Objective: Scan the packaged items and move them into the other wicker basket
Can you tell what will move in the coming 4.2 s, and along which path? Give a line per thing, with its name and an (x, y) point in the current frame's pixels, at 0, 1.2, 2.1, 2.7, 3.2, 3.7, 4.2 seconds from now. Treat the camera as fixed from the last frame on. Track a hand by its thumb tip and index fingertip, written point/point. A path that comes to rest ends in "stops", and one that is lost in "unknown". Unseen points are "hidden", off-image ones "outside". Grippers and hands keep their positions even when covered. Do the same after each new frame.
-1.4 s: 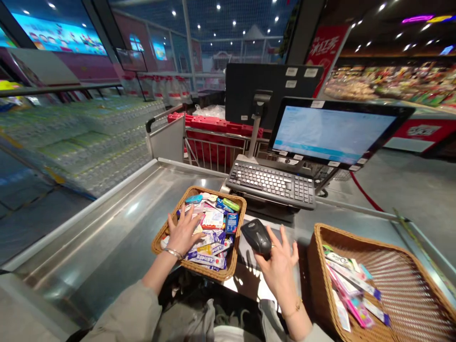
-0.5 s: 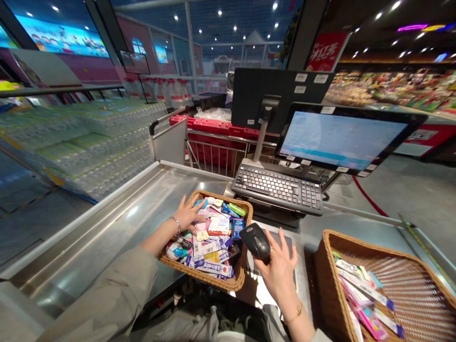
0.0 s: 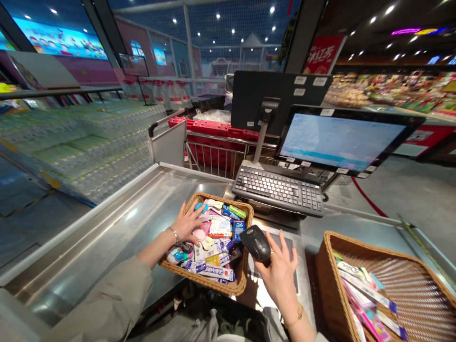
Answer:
black handheld barcode scanner: (256, 244) (261, 248) (271, 249) (282, 249) (285, 250) (286, 250) (291, 251)
small white and pale green packet: (204, 238) (207, 243) (233, 227) (252, 222) (256, 220) stops
left hand: (201, 243)/(200, 228) (203, 250)/(202, 235) (230, 232)/(224, 221) (250, 223)/(244, 217) (255, 225)/(250, 216) (257, 225)/(251, 216) (260, 225)/(254, 216)
right hand: (260, 258)/(259, 257) (264, 263)/(264, 265) (274, 264)/(274, 263) (285, 264)/(283, 258) (289, 267)/(286, 259) (292, 268)/(287, 259) (295, 267)/(291, 258)

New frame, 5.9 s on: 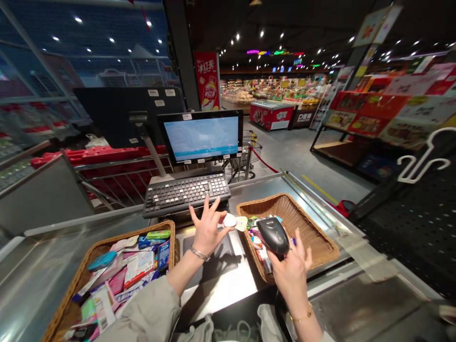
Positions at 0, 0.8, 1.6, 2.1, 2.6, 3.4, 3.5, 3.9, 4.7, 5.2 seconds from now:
black handheld barcode scanner: (273, 236) (277, 229) (216, 221) (198, 224) (196, 225) (192, 237) stops
small white and pale green packet: (235, 221) (258, 235) stops
white and orange chocolate box: (140, 267) (140, 267) (140, 267) (140, 267) (140, 267) (140, 267) (140, 267) (139, 268) (151, 273) (155, 274)
left hand: (231, 224)/(226, 217) (243, 218)/(240, 199) (221, 260)/(220, 255) (207, 265)/(205, 259) (205, 269)/(201, 256) (140, 279)/(134, 268) (139, 279)/(133, 270) (137, 282)/(132, 270) (156, 286)/(156, 281) (161, 297)/(145, 266)
right hand: (269, 245)/(276, 232) (271, 238)/(277, 229) (214, 233)/(216, 224) (193, 238)/(201, 228) (194, 243)/(198, 235) (193, 253)/(197, 247) (193, 253)/(197, 247) (193, 254)/(196, 247) (196, 252)/(199, 245) (196, 253)/(197, 242)

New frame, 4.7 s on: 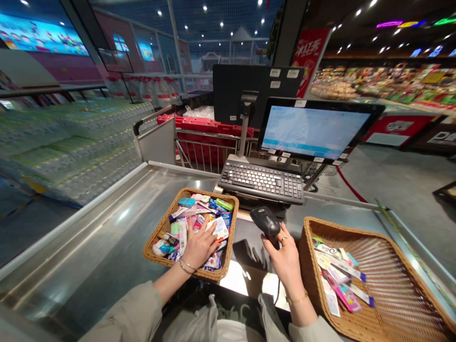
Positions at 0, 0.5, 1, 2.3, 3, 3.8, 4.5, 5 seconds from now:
black handheld barcode scanner: (266, 222) (267, 223) (270, 222) (280, 234) (281, 233) (294, 236) (328, 247) (368, 265)
white and orange chocolate box: (218, 229) (217, 231) (216, 218) (253, 203) (252, 202) (262, 205) (283, 210) (298, 221)
left hand: (219, 242)/(219, 238) (217, 250)/(211, 221) (214, 231)/(208, 209) (252, 216)/(245, 192) (252, 214)/(246, 191) (263, 217)/(258, 193) (285, 225)/(280, 198) (302, 234)/(301, 207)
right hand: (265, 238)/(266, 233) (267, 239)/(267, 229) (268, 238)/(270, 228) (281, 250)/(283, 241) (282, 249)/(283, 239) (295, 256)/(297, 244) (325, 267)/(328, 258) (360, 281)/(361, 278)

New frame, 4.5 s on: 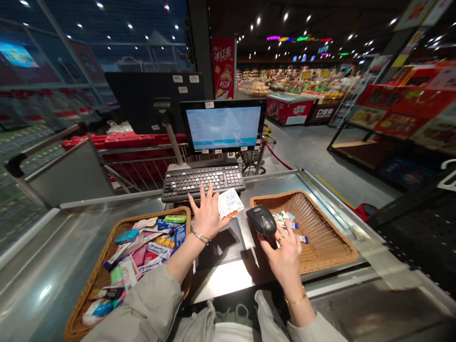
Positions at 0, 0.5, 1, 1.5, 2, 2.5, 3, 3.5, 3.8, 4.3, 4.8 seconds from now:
black handheld barcode scanner: (261, 220) (286, 221) (316, 228) (296, 220) (249, 216) (215, 225) (198, 234) (194, 237) (195, 236) (192, 237) (197, 235)
white and orange chocolate box: (229, 203) (244, 207) (275, 217) (278, 229) stops
long white and purple candy stick pack: (130, 276) (130, 276) (130, 276) (130, 276) (130, 276) (130, 276) (130, 276) (130, 276) (130, 276) (130, 276) (127, 287)
left hand: (229, 216)/(219, 194) (244, 218)/(237, 195) (275, 225)/(275, 198) (250, 222)/(244, 199) (210, 232)/(201, 211) (166, 254)/(155, 237) (150, 278)/(145, 261) (144, 281)/(143, 275) (123, 284)/(121, 277) (112, 281)/(124, 267) (120, 280)/(122, 275)
right hand: (262, 237)/(264, 229) (283, 235)/(285, 232) (311, 240)/(312, 241) (292, 232)/(295, 232) (247, 231)/(249, 225) (215, 241)/(218, 234) (199, 250)/(202, 242) (195, 253)/(198, 245) (194, 253)/(198, 244) (193, 253)/(196, 245) (197, 252)/(201, 243)

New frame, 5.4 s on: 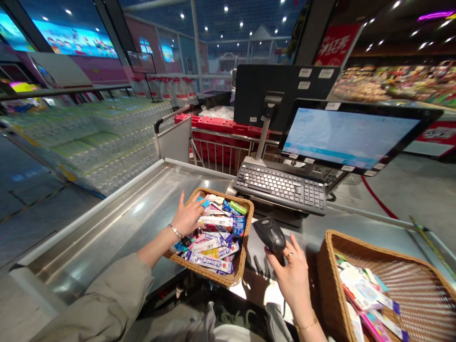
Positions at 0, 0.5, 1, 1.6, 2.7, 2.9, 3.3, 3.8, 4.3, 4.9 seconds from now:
black handheld barcode scanner: (270, 234) (283, 239) (295, 245) (298, 246) (300, 246) (303, 247) (322, 254) (360, 272) (427, 307) outside
long white and purple candy stick pack: (215, 221) (248, 217) (268, 217) (273, 215) (273, 215) (275, 215) (288, 218) (308, 226) (331, 237) (377, 254)
left hand: (204, 223)/(203, 218) (235, 221)/(232, 215) (256, 222)/(252, 217) (260, 219)/(258, 216) (261, 219)/(259, 217) (263, 219)/(261, 216) (276, 221)/(274, 219) (298, 227)/(298, 225) (325, 237)/(324, 233) (378, 258)/(376, 250)
right hand: (268, 252)/(269, 245) (282, 259)/(284, 248) (299, 267)/(299, 252) (302, 266)/(302, 253) (302, 267)/(302, 253) (305, 269)/(305, 255) (321, 277)/(323, 262) (355, 294)/(362, 282) (412, 322)/(415, 312) outside

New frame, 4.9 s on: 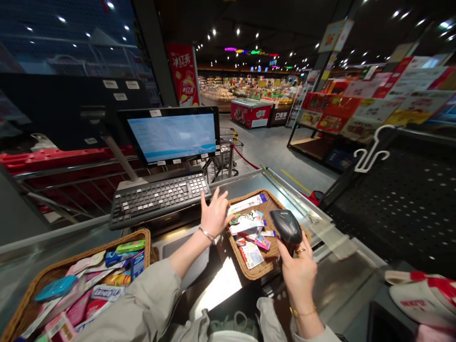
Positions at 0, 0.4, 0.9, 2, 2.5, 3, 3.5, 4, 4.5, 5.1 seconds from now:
black handheld barcode scanner: (286, 227) (280, 225) (233, 224) (168, 257) (155, 270) (149, 275) (145, 277) (147, 276) (153, 270) (176, 254)
long white and purple candy stick pack: (247, 203) (252, 225) stops
small dark brown snack bar: hidden hidden hidden hidden hidden outside outside outside (62, 326) (134, 279)
left hand: (233, 213)/(230, 208) (228, 214)/(226, 202) (190, 237)/(186, 223) (110, 320)/(105, 297) outside/(65, 333) outside outside outside outside/(48, 336) (124, 287)/(125, 288)
right hand: (280, 239)/(285, 233) (274, 238)/(279, 232) (229, 239)/(235, 229) (169, 279)/(171, 267) (156, 293)/(160, 279) (148, 297)/(153, 286) (147, 299)/(151, 288) (147, 300)/(152, 287) (154, 294)/(158, 280) (175, 277)/(179, 263)

